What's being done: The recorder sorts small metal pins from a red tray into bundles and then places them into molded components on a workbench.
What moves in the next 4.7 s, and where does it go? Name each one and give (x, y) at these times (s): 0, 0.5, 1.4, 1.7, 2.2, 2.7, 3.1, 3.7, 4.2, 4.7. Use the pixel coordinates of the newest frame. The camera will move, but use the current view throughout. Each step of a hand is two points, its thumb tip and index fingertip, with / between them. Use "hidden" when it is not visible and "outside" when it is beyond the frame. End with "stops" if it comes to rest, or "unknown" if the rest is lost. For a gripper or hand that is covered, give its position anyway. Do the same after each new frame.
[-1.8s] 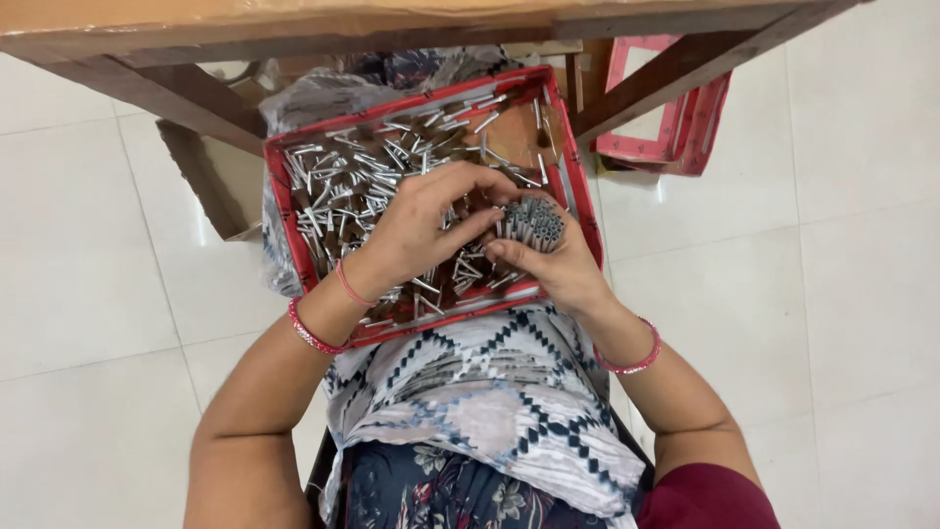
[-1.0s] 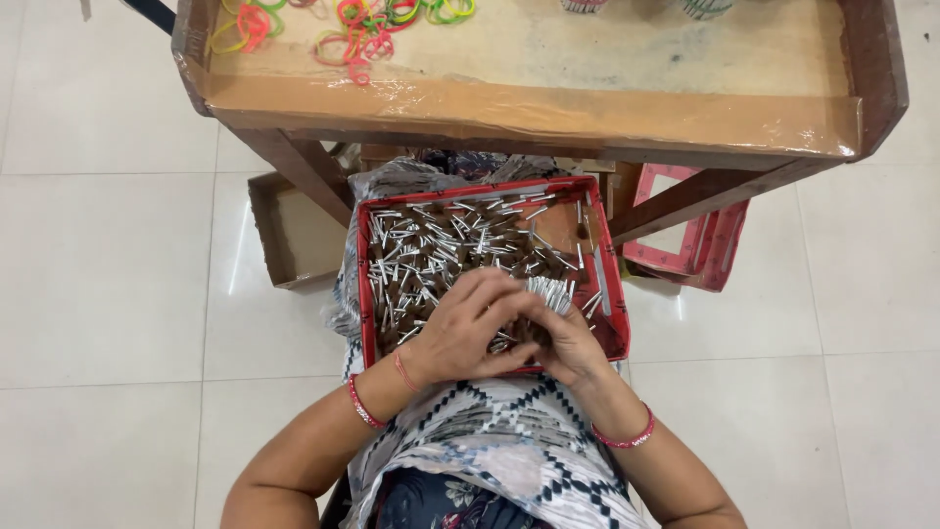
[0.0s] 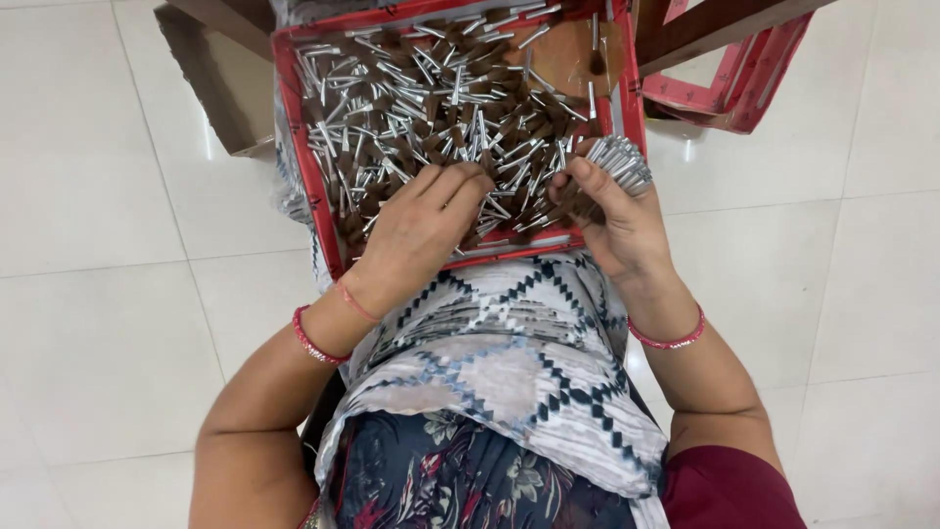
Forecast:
bundle of small silver brush heads with brown bristles: (608, 173) (561, 169) (538, 172) (548, 162) (625, 156) (593, 163) (590, 169) (542, 174) (552, 165) (534, 169)
left hand: (475, 210)/(478, 187) (488, 207)/(474, 191) (464, 193)/(461, 180) (527, 216)/(523, 133) (498, 201)/(502, 180) (494, 210)/(478, 190) (461, 235)/(465, 210) (504, 209)/(490, 177) (518, 221)/(496, 189) (494, 187)/(489, 168)
right hand: (583, 167)/(584, 149) (544, 171)/(538, 153) (522, 178)/(510, 166) (529, 177)/(519, 158) (598, 160)/(593, 143) (565, 166)/(563, 149) (563, 171)/(563, 154) (516, 180)/(513, 165) (536, 162)/(521, 154) (518, 177)/(503, 167)

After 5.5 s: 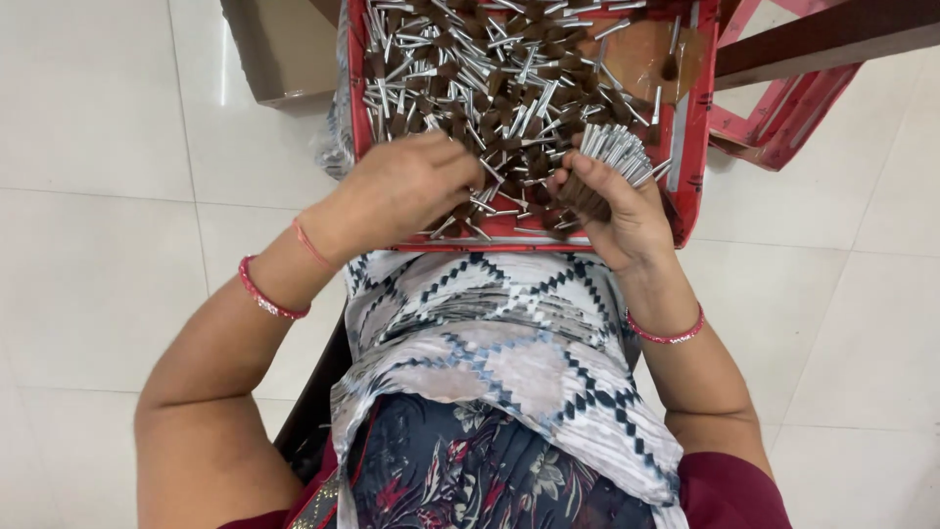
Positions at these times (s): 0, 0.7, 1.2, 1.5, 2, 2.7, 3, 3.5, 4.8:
bundle of small silver brush heads with brown bristles: (609, 162) (594, 161) (577, 175) (590, 158) (558, 177) (555, 182) (554, 179) (562, 166) (573, 156)
left hand: (462, 202)/(470, 177) (476, 218)/(457, 185) (514, 191)/(509, 163) (511, 196)/(510, 140) (537, 154)/(545, 110) (530, 192)/(547, 168) (531, 149)/(543, 130) (451, 136)/(449, 84) (527, 191)/(536, 141)
right hand: (586, 165)/(578, 146) (567, 162)/(565, 142) (547, 187)/(549, 166) (563, 159)/(562, 147) (537, 187)/(533, 161) (526, 198)/(521, 174) (530, 196)/(526, 172) (531, 177)/(527, 157) (544, 168)/(543, 154)

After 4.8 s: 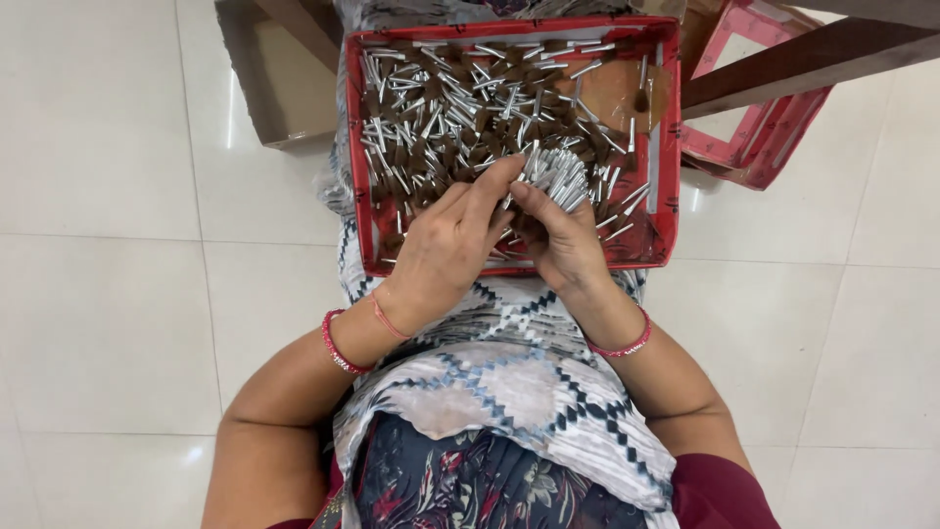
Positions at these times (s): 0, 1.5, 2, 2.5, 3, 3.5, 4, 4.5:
bundle of small silver brush heads with brown bristles: (554, 181) (562, 194) (551, 195) (524, 196) (552, 214) (560, 195) (531, 183) (558, 184)
left hand: (509, 217)/(512, 170) (407, 202)/(379, 191) (420, 202)/(409, 185) (503, 250)/(489, 164) (522, 274)/(539, 207) (436, 211)/(439, 193) (448, 211)/(435, 194) (455, 210)/(412, 193)
right hand: (527, 194)/(526, 180) (532, 204)/(533, 189) (524, 207)/(520, 195) (501, 218)/(496, 195) (532, 233)/(525, 199) (531, 208)/(532, 196) (504, 196)/(503, 181) (528, 195)/(527, 182)

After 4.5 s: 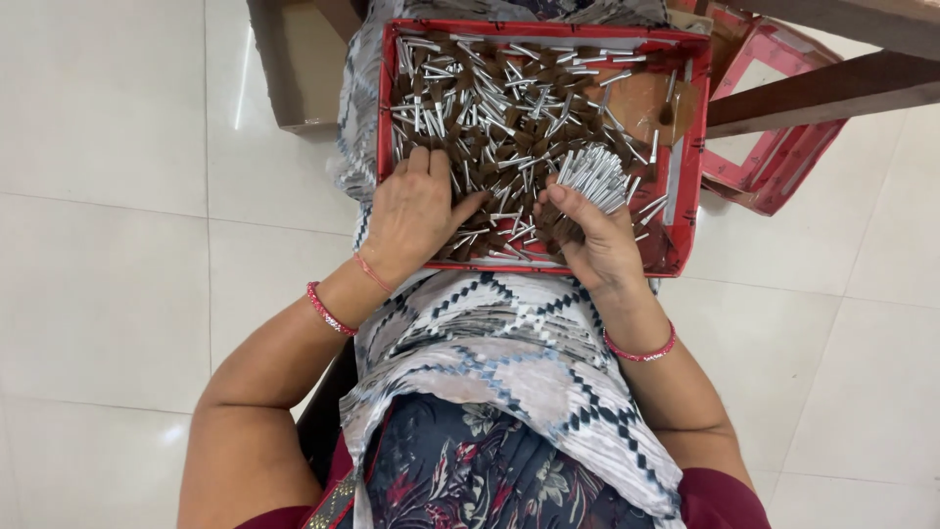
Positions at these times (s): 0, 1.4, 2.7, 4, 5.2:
bundle of small silver brush heads with brown bristles: (590, 184) (583, 181) (581, 182) (574, 177) (578, 168)
left hand: (480, 197)/(440, 175) (546, 174)/(540, 148) (547, 192)/(548, 168) (420, 205)/(409, 198) (527, 210)/(525, 184)
right hand: (560, 191)/(558, 178) (559, 188)/(560, 164) (550, 204)/(548, 178) (544, 191)/(544, 166) (548, 175)/(551, 153)

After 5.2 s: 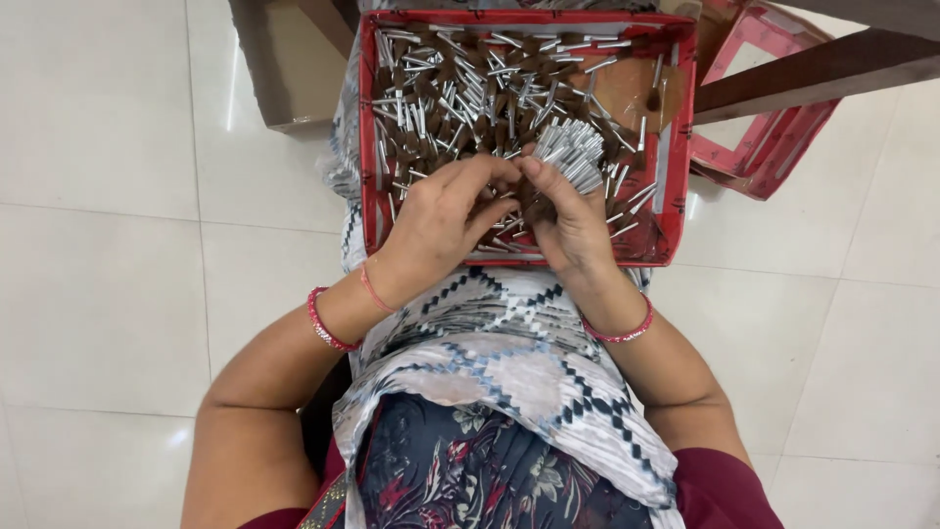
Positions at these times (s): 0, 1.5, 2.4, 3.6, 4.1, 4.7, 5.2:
bundle of small silver brush heads with brown bristles: (566, 160) (590, 165) (537, 196) (550, 181) (553, 210) (542, 213) (585, 182)
left hand: (514, 203)/(510, 176) (443, 200)/(438, 179) (481, 206)/(485, 190) (541, 232)/(553, 118) (526, 274)/(593, 194) (529, 274)/(573, 206) (422, 223)/(402, 209)
right hand: (536, 168)/(538, 147) (557, 181)/(556, 140) (528, 197)/(509, 186) (529, 204)/(527, 176) (503, 227)/(500, 180) (509, 230)/(504, 187) (557, 203)/(557, 164)

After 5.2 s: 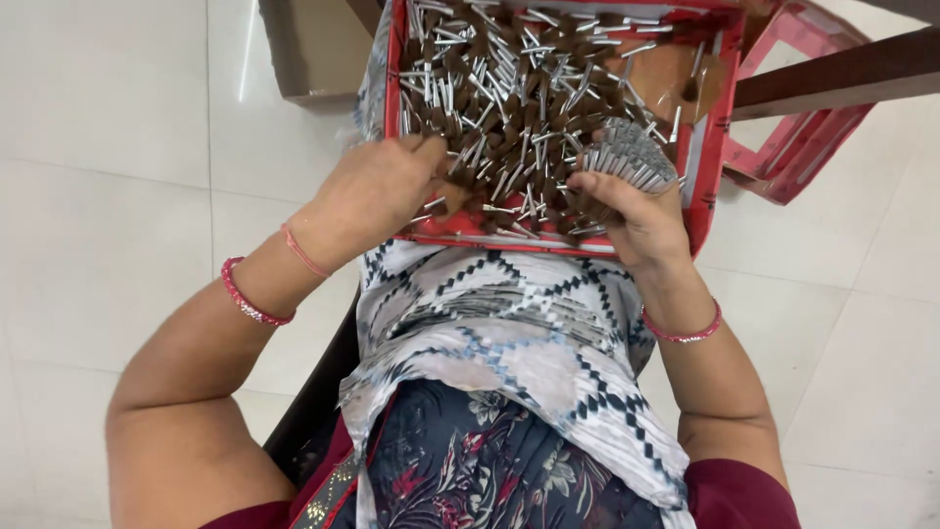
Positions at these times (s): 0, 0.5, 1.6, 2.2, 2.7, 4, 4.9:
bundle of small silver brush heads with brown bristles: (623, 163) (582, 167) (562, 159) (579, 156) (564, 179) (554, 149) (576, 139)
left hand: (448, 190)/(429, 174) (447, 178)/(427, 166) (526, 187)/(522, 156) (540, 159)/(545, 146) (545, 218)/(607, 132) (518, 195)/(535, 177) (540, 163)/(551, 141)
right hand: (591, 183)/(595, 142) (554, 178)/(549, 159) (536, 171)/(541, 147) (558, 171)/(557, 132) (533, 200)/(541, 144) (550, 157)/(533, 159) (557, 155)/(548, 138)

